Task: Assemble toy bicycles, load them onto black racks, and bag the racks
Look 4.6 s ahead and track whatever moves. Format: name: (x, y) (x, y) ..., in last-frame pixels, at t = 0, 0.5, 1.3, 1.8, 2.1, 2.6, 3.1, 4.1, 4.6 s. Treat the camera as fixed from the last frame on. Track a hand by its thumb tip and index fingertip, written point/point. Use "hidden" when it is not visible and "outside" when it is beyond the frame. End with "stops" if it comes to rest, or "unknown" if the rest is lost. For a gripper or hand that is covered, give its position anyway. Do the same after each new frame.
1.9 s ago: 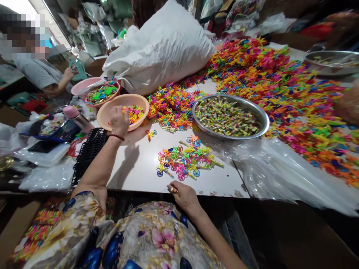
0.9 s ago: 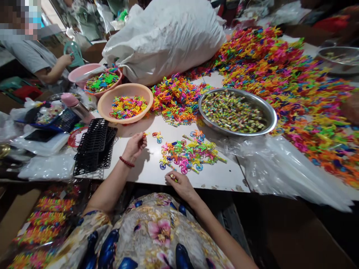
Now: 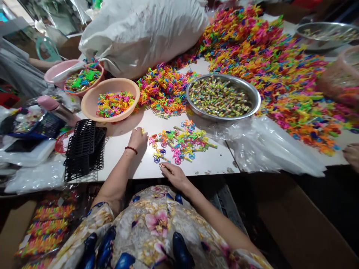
orange toy bicycle with red holder: (143, 132) (142, 146) (157, 154) (157, 155) (157, 155) (171, 151) hidden hidden hidden
small bunch of candy tubes: (166, 167) (165, 158) (166, 159) (166, 164) (164, 165) (178, 157) hidden hidden hidden
left hand: (145, 133)/(143, 131) (143, 138)/(140, 141) (155, 147)/(156, 154) unknown
right hand: (161, 168)/(158, 167) (161, 160)/(159, 157) (160, 159)/(160, 157) (160, 162)/(158, 158) (159, 164)/(156, 160) (172, 155)/(169, 150) (168, 139)/(166, 138) (152, 112)/(153, 105) (154, 120)/(155, 119)

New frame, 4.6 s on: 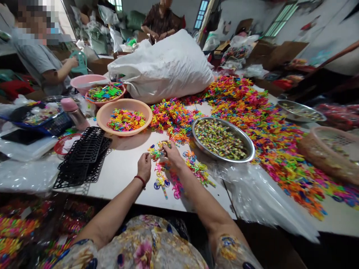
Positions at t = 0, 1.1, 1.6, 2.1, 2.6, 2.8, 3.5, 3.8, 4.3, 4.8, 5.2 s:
yellow toy bicycle with orange wheel: (163, 146) (152, 185) (148, 187) (156, 186) (157, 187) (155, 189) (186, 171) hidden hidden hidden hidden
yellow toy bicycle with blue wheels: (156, 153) (157, 157) (157, 157) (157, 157) (157, 157) (157, 157) (157, 157) (155, 148) (156, 157) (156, 162) (159, 174)
green toy bicycle with red and blue wheels: (151, 151) (153, 152) (153, 152) (153, 152) (153, 152) (153, 152) (153, 152) (150, 149) (147, 161) (147, 168) (153, 179)
small bunch of candy tubes: hidden (153, 197) (164, 190) (164, 191) (164, 194) (162, 197) (190, 180) (179, 191) (167, 185) (169, 179) hidden
left hand: (150, 155)/(151, 155) (156, 181)/(155, 182) (149, 174)/(147, 180) (153, 179)/(152, 183) (154, 179)/(152, 185) (155, 177)/(152, 185) (160, 160)/(156, 157) (155, 152)/(151, 150) (149, 161)/(145, 157) (146, 171)/(148, 163) (154, 180)/(156, 177)
right hand: (162, 143)/(162, 143) (151, 200)/(147, 188) (157, 189)/(155, 186) (156, 191)/(158, 190) (158, 192)/(156, 189) (157, 194)/(154, 191) (188, 178)/(187, 169) (175, 188)/(170, 185) (164, 185)/(159, 184) (165, 177)/(164, 178) (163, 176)/(163, 178)

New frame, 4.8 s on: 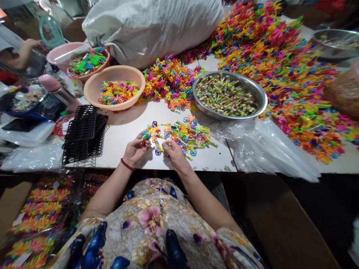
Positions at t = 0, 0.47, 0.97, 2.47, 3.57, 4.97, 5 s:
yellow toy bicycle with blue wheels: (153, 130) (158, 141) (158, 142) (157, 147) (159, 149) (156, 150) (156, 150)
green toy bicycle with red and blue wheels: (146, 137) (153, 147) (154, 148) (153, 156) (156, 156) (156, 159) (156, 159)
left hand: (144, 141)/(146, 133) (152, 147)/(155, 144) (152, 148)/(153, 148) (155, 158)/(152, 156) (153, 153)/(154, 147) (155, 154)/(153, 155) (155, 154)/(153, 155)
right hand: (163, 143)/(164, 145) (161, 143)/(163, 145) (161, 145)/(163, 148) (158, 148)/(161, 151) (159, 152)/(161, 150) (155, 158)/(157, 152) (155, 158)/(157, 151)

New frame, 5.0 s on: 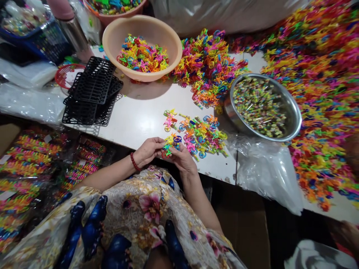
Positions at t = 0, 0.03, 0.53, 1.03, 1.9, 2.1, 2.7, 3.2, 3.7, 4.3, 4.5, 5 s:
yellow toy bicycle with blue wheels: (172, 140) (172, 140) (174, 138) (172, 137) (170, 129) (165, 129) (166, 132) (162, 134) (158, 137) (162, 137) stops
green toy bicycle with red and blue wheels: (167, 149) (167, 149) (169, 148) (169, 147) (169, 139) (165, 137) (166, 136) (165, 138) (163, 138) stops
small bunch of candy tubes: hidden hidden hidden hidden hidden (182, 141) (176, 141) stops
left hand: (169, 144)/(165, 144) (169, 144)/(166, 145) (168, 145)/(170, 135) (169, 145)/(168, 138) (169, 137)/(164, 134) (168, 136)/(161, 133) (169, 139)/(162, 136) (168, 138)/(164, 135) (164, 136)/(160, 137) (163, 140)/(164, 139) (163, 141)/(165, 141) (162, 140)/(162, 140)
right hand: (169, 148)/(170, 142) (169, 149)/(170, 142) (172, 146)/(172, 138) (172, 143)/(172, 137) (174, 136)/(172, 135) (176, 137)/(177, 137) (172, 140)/(171, 138) (171, 143)/(168, 140) (171, 140)/(169, 140) (169, 140)/(167, 140) stops

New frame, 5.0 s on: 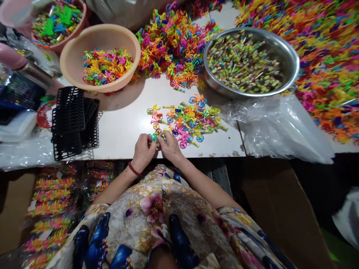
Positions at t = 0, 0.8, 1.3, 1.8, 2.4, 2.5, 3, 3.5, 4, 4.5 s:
yellow toy bicycle with blue wheels: (151, 140) (151, 141) (152, 142) (148, 144) (130, 139) (130, 139) (152, 136) (148, 141) (146, 144) (147, 146)
green toy bicycle with red and blue wheels: (155, 137) (156, 139) (156, 138) (155, 133) (140, 105) stops
small bunch of candy tubes: (163, 137) (163, 138) (163, 138) (159, 135) (148, 131) (146, 135) (159, 140) (162, 142) (164, 144) (158, 149)
left hand: (152, 142)/(152, 142) (154, 143)/(154, 143) (155, 143)/(157, 140) (148, 139)/(148, 135) (128, 133)/(127, 131) (129, 133)/(127, 132) (147, 147)/(141, 136) (149, 144)/(144, 139) (144, 145)/(145, 141) (148, 146)/(143, 138)
right hand: (158, 137)/(158, 138) (160, 142)/(157, 142) (159, 138)/(157, 137) (154, 136)/(149, 133) (140, 130)/(139, 128) (139, 134)/(139, 134) (153, 141)/(155, 139) (159, 143)/(158, 146) (157, 146)/(161, 143) (152, 149)/(151, 146)

